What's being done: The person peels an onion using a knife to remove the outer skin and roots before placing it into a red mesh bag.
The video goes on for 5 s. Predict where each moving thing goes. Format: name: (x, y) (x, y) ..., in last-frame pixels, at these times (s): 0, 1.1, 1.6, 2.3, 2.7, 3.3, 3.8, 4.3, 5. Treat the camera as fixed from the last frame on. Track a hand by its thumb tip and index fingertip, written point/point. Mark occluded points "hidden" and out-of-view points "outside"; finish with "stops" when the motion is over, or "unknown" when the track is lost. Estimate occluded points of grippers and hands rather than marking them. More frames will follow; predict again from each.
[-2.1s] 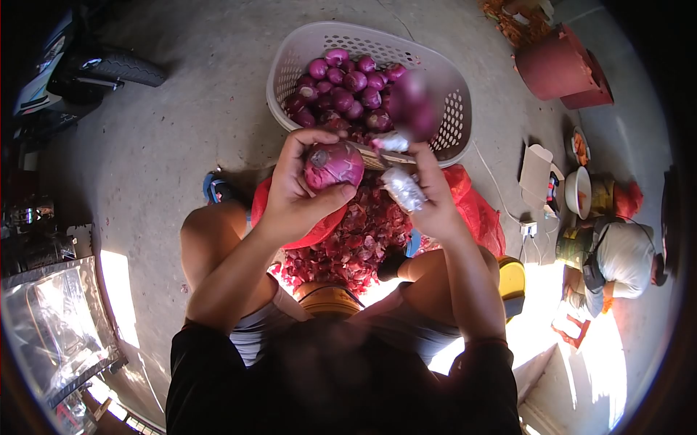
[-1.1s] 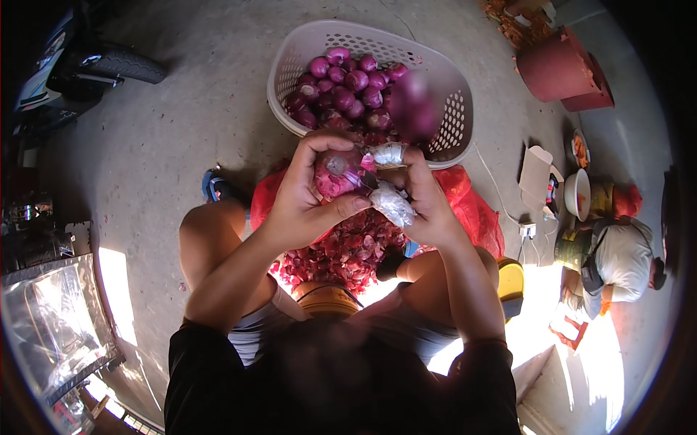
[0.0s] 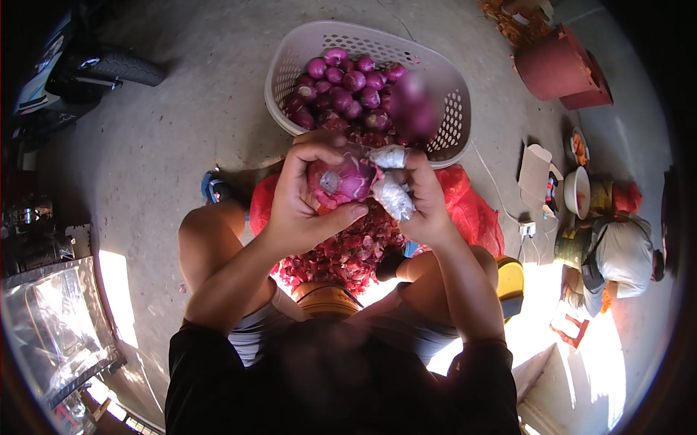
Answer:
red onion: (340, 179) (336, 167) (304, 148) (343, 165) stops
left hand: (361, 212)/(337, 154) (350, 201)/(325, 139) (275, 161)/(295, 109) (317, 156)/(338, 126) (317, 155)/(340, 127) (326, 163)/(337, 128) (325, 163)/(338, 129) (332, 170)/(332, 129) (339, 180)/(329, 131)
right hand: (372, 195)/(383, 163) (384, 187)/(387, 144) (375, 203)/(368, 171) (375, 208)/(384, 164) (376, 200)/(379, 163) (370, 208)/(381, 160) (375, 198)/(377, 163) (382, 194)/(392, 146) (385, 176)/(390, 137)

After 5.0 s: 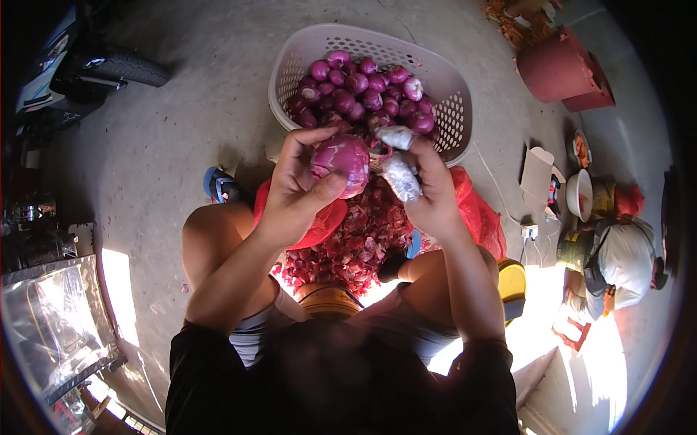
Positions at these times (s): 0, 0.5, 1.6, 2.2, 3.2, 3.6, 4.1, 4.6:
red onion: (341, 165) (346, 165) (342, 162) (337, 159) (337, 158) (335, 155) (331, 154) (325, 159)
left hand: (340, 178)/(331, 131) (341, 178)/(337, 127) (346, 190)/(336, 131) (350, 189)/(332, 131) (352, 192)/(332, 133) (353, 189)/(331, 131) (350, 189)/(327, 141) (341, 192)/(310, 139)
right hand: (385, 175)/(390, 137) (376, 195)/(380, 144) (399, 180)/(373, 138) (388, 180)/(369, 138) (390, 180)/(375, 136) (373, 197)/(379, 143) (368, 194)/(370, 150) (395, 176)/(395, 138)

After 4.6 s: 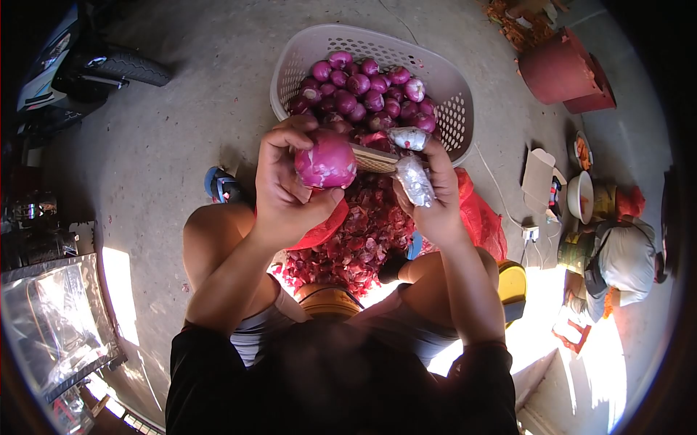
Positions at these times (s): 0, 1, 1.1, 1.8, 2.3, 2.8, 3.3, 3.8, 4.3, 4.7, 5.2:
red onion: (326, 160) (336, 165) (332, 166) (337, 163) (334, 165) (332, 171) (340, 163) (337, 162) stops
small blue-handled knife: hidden (387, 193) (392, 192) (386, 201) (383, 194) (391, 189) hidden hidden hidden (388, 207) hidden
left hand: (342, 193)/(311, 140) (345, 203)/(320, 144) (341, 203)/(315, 142) (341, 196)/(313, 143) (345, 194)/(323, 129) (342, 207)/(331, 132) (351, 194)/(351, 128) (349, 191)/(347, 130) (348, 195)/(339, 132) (344, 199)/(341, 144) (345, 197)/(337, 137)
right hand: (396, 177)/(396, 140) (394, 173)/(367, 141) (397, 171)/(371, 140) (379, 178)/(370, 144) (390, 172)/(369, 142) (403, 173)/(378, 133) (381, 205)/(380, 152) (380, 192)/(379, 150) (372, 199)/(377, 140) (383, 182)/(365, 141) (377, 195)/(380, 145)

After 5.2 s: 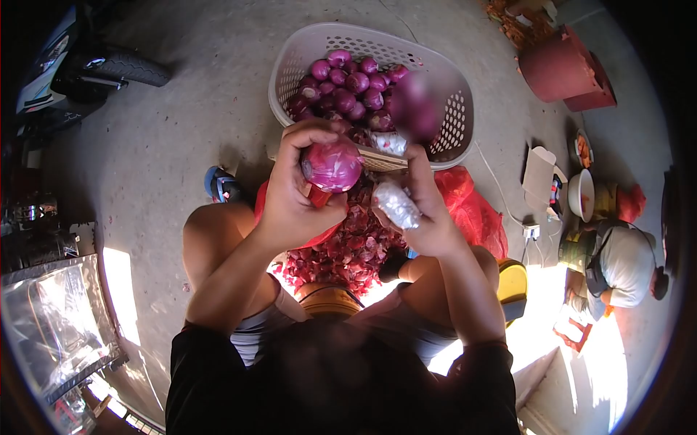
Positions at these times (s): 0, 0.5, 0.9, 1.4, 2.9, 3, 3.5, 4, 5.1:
left hand: (343, 197)/(334, 137) (340, 200)/(334, 141) (347, 196)/(332, 123) (341, 196)/(347, 123) (338, 200)/(349, 125) (337, 199)/(348, 126) (333, 195)/(337, 125) (338, 196)/(340, 134) (344, 203)/(320, 142)
right hand: (375, 195)/(377, 144) (367, 192)/(372, 147) (377, 194)/(390, 145) (377, 208)/(372, 162) (374, 200)/(372, 157) (376, 189)/(375, 149) (371, 202)/(379, 151) (375, 194)/(377, 145) (375, 206)/(378, 163)

